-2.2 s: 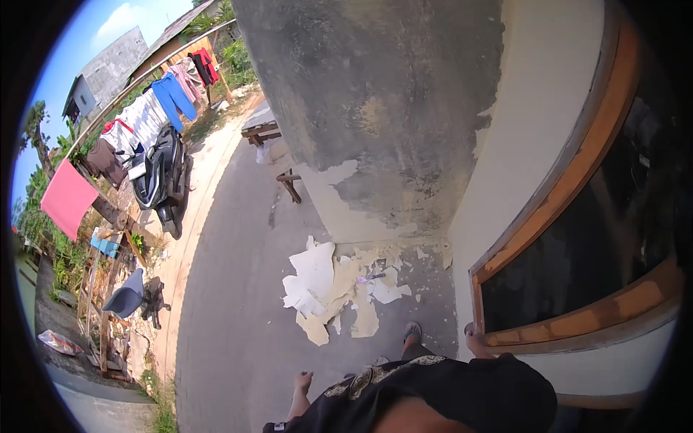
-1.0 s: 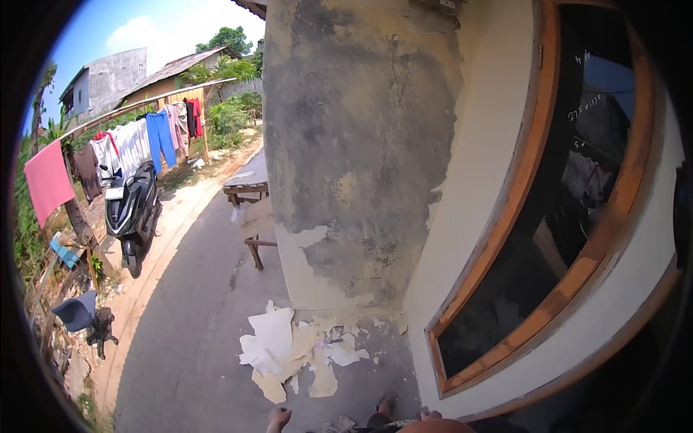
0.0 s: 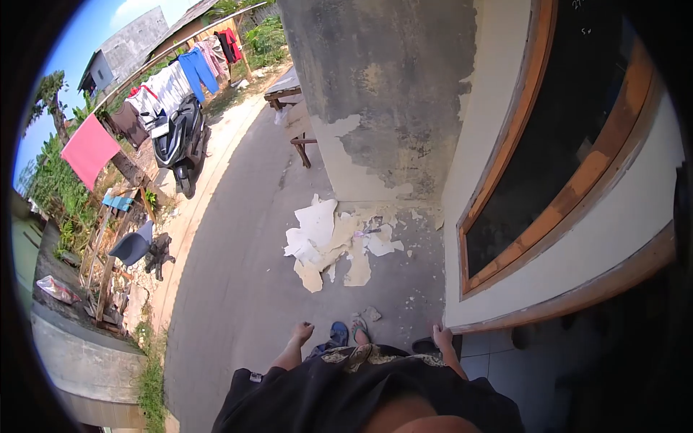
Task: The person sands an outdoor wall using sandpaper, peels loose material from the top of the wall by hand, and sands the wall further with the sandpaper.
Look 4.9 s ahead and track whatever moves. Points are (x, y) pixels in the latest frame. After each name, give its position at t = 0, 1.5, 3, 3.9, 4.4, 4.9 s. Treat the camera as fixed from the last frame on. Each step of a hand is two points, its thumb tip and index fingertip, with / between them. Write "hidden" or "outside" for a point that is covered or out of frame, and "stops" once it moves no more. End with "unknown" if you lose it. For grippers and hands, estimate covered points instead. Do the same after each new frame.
sandpaper sheet: hidden hidden hidden (467, 384) (372, 355) hidden
left hand: (313, 325)/(311, 325) (246, 335)/(255, 341) (200, 308)/(227, 296) (255, 332)/(252, 326) (275, 378)/(274, 379) (266, 381)/(265, 382)
right hand: (435, 325)/(436, 330) (411, 396)/(412, 399) (418, 395)/(423, 395) (471, 381)/(476, 379) (378, 352)/(379, 351) (411, 380)/(412, 383)

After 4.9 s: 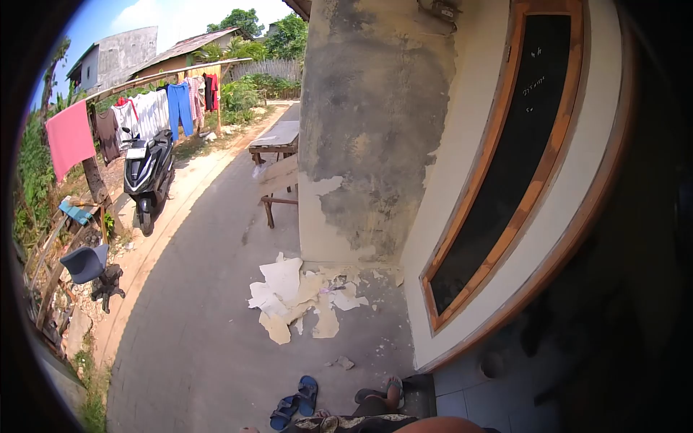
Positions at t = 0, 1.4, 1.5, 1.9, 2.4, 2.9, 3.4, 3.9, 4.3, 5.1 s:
sandpaper sheet: hidden hidden hidden (422, 248) (422, 122) (421, 107) stops
left hand: (255, 423)/(253, 424) (273, 397)/(268, 402) (275, 380)/(271, 385) (323, 205)/(318, 206) (351, 58)/(347, 54) (395, 14)/(393, 7) (400, 12)/(402, 5) (401, 13)/(404, 11) (396, 11)/(401, 8) (397, 10)/(398, 8)
right hand: (413, 400)/(413, 405) (416, 371)/(416, 379) (418, 364)/(418, 370) (420, 249)/(422, 249) (415, 125)/(418, 120) (411, 109)/(415, 104) stops

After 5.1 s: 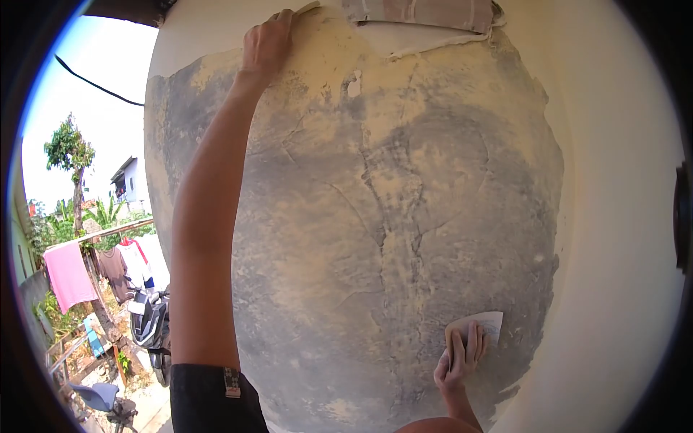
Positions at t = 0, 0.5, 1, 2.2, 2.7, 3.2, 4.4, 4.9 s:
sandpaper sheet: (475, 331) (476, 332) (475, 333) (476, 335) (476, 335) (473, 336) (458, 125) (464, 98)
long strip of cream paint: (220, 31) (222, 31) (217, 30) (170, 45) (101, 99) (100, 230) outside hidden
left hand: (286, 25)/(288, 17) (288, 13)/(282, 6) (267, 22)/(267, 20) (158, 54)/(172, 47) (73, 141)/(81, 127) (75, 266)/(79, 269) outside outside
right hand: (447, 353)/(457, 332) (448, 356)/(458, 334) (448, 355)/(458, 333) (448, 351)/(459, 332) (447, 351)/(460, 330) (445, 350)/(459, 330) (429, 134)/(438, 98) (447, 110)/(446, 76)

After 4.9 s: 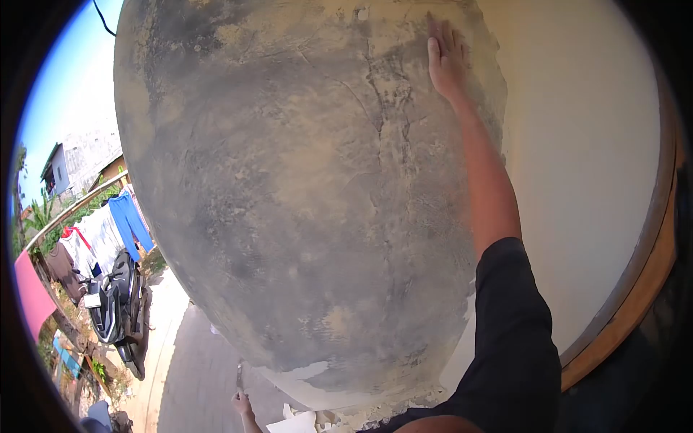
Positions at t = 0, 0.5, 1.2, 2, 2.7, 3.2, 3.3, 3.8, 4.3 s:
sandpaper sheet: (444, 36) (427, 36) (462, 29) (444, 42) (467, 36) (440, 59) (414, 76) (486, 31) (494, 39)
left hand: (240, 391)/(243, 393) (164, 215)/(145, 218) stops
right hand: (432, 41)/(431, 19) (416, 44)/(407, 22) (433, 22)/(441, 6) (432, 47)/(453, 34) (438, 35)/(447, 20) (419, 72)/(415, 47) (418, 95)/(406, 72) (464, 32)/(463, 23) (480, 39)/(481, 23)

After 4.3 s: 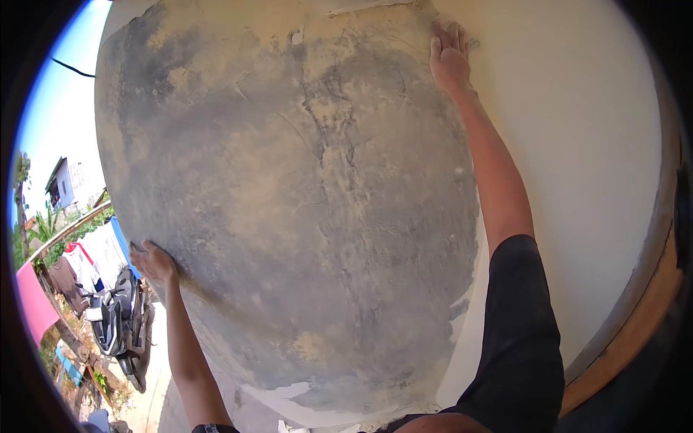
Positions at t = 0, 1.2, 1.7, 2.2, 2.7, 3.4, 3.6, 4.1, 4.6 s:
sandpaper sheet: (452, 38) (456, 95) (458, 94) (455, 59) (454, 101) (465, 180) (464, 122) (464, 119) (461, 79)
right hand: (435, 41)/(436, 23) (447, 109)/(442, 89) (448, 104)/(442, 84) (443, 74)/(438, 57) (443, 116)/(437, 95) (453, 197)/(450, 174) (451, 133)/(446, 110) (452, 128)/(446, 107) (457, 85)/(448, 66)

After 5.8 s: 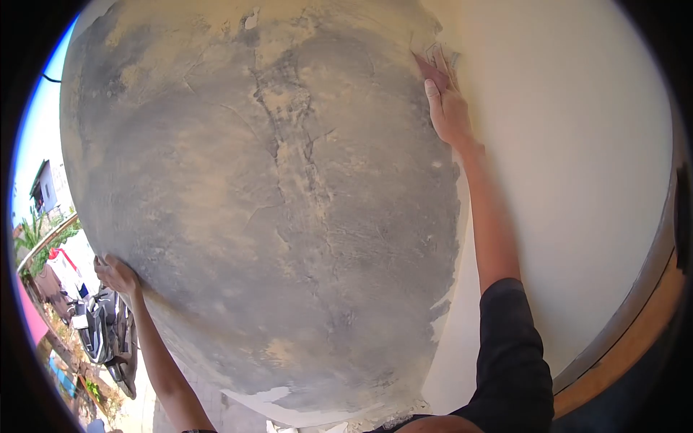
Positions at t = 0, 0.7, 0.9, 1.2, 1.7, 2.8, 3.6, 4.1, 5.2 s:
sandpaper sheet: (435, 68) outside (424, 17) outside outside (204, 138) (219, 48) (217, 38) outside
left hand: (103, 254)/(95, 258) (104, 257)/(96, 260) (106, 257)/(98, 259) (105, 257)/(98, 259) (105, 258)/(99, 260) (106, 259)/(97, 266) (100, 261)/(97, 255) (102, 264)/(97, 256) (97, 269)/(99, 258)
right hand: (429, 80)/(423, 55) outside (406, 20)/(407, 3) outside outside (222, 118)/(214, 88) (207, 59)/(230, 34) (200, 49)/(220, 23) (219, 16)/(246, 0)

